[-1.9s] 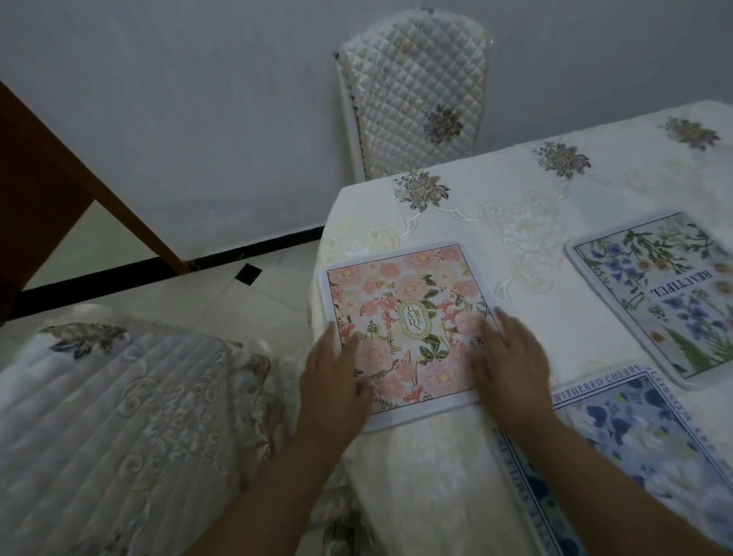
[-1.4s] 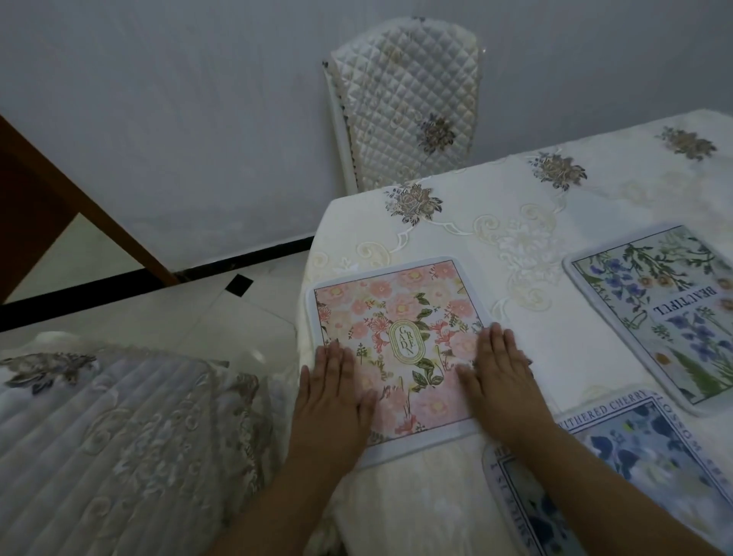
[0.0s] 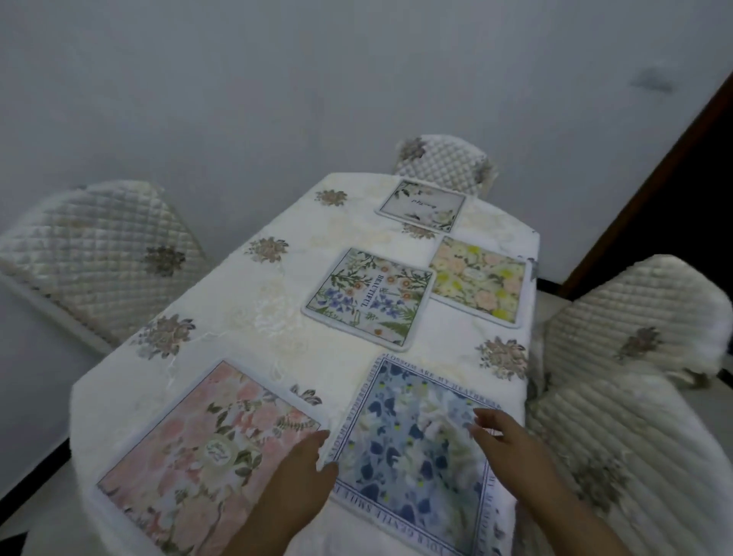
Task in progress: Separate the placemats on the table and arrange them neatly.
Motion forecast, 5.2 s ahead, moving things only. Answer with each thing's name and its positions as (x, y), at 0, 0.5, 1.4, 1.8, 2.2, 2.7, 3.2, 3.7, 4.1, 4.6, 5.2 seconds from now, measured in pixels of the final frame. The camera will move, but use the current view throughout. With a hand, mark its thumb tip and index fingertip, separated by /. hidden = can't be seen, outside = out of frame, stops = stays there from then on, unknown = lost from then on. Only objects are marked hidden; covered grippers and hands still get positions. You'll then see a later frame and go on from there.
floral placemat printed BEAUTIFUL: (371, 296) (371, 296) (369, 296) (404, 283) (461, 356) (492, 515) outside hidden hidden hidden hidden
left hand: (336, 456)/(329, 425) (402, 359)/(391, 342) (392, 363)/(378, 335) (355, 332)/(345, 313) (387, 372)/(387, 355) outside/(421, 499) unknown
right hand: (471, 421)/(472, 406) (447, 346)/(445, 339) (397, 307)/(400, 290) (458, 308)/(441, 276) (558, 386)/(541, 347) (614, 555)/(609, 476) outside unknown

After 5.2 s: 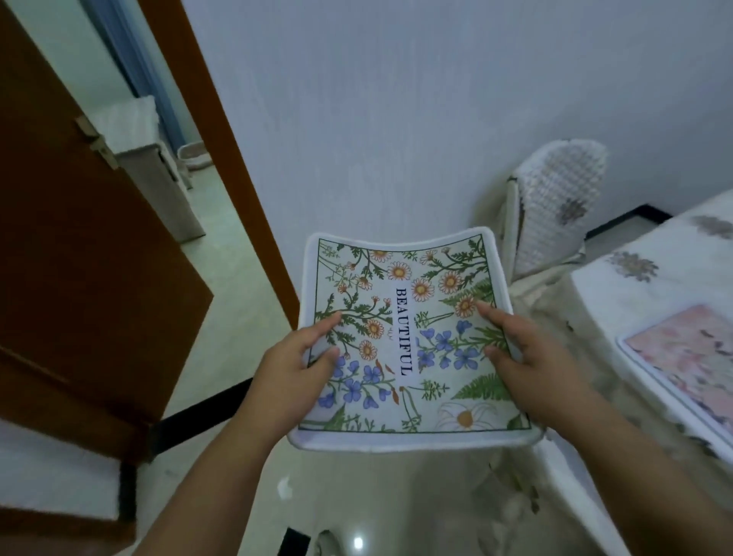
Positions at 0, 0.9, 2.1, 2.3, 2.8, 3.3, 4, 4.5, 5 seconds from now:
floral placemat printed BEAUTIFUL: (407, 338) (461, 180) (655, 183) (698, 195) (729, 218) outside stops
left hand: (336, 344)/(341, 313) (419, 191)/(430, 173) (607, 197)/(631, 183) (647, 206)/(666, 198) (669, 233)/(678, 222) (680, 242)/(679, 227) (725, 233)/outside (677, 233)/(676, 235) outside
right hand: (485, 346)/(475, 300) (507, 231)/(516, 200) (682, 245)/(700, 233) (731, 247)/outside outside (720, 265)/outside outside outside outside

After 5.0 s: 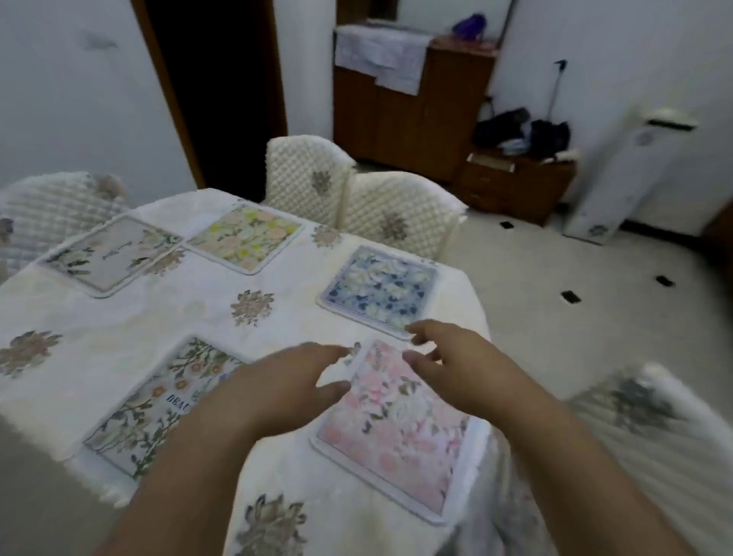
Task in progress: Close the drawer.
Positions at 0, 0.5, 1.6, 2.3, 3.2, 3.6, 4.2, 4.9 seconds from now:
left hand: (351, 376)/(353, 339) outside outside outside (655, 127)/(647, 124) (580, 108)/(571, 107) (533, 94)/(528, 94) (506, 104)/(504, 106)
right hand: (402, 349)/(402, 321) outside outside outside (678, 129)/(671, 125) (594, 106)/(585, 103) (562, 97)/(560, 96) (526, 108)/(525, 109)

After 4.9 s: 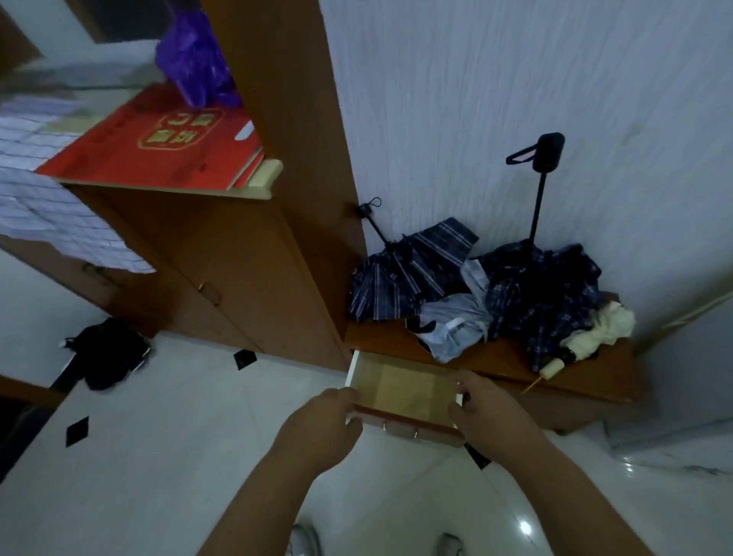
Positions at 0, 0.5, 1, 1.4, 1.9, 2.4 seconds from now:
wooden drawer with metal handle: (404, 395) (404, 395) (404, 395) (403, 397) (405, 388) (407, 374)
left hand: (360, 412)/(362, 391) (367, 417)/(370, 402) (370, 432)/(369, 415) (370, 424)/(374, 415) (378, 423)/(372, 395) (379, 395)/(378, 371)
right hand: (449, 404)/(449, 379) (422, 442)/(430, 429) (416, 455)/(419, 437) (421, 437)/(420, 434) (422, 426)/(430, 412) (417, 405)/(429, 385)

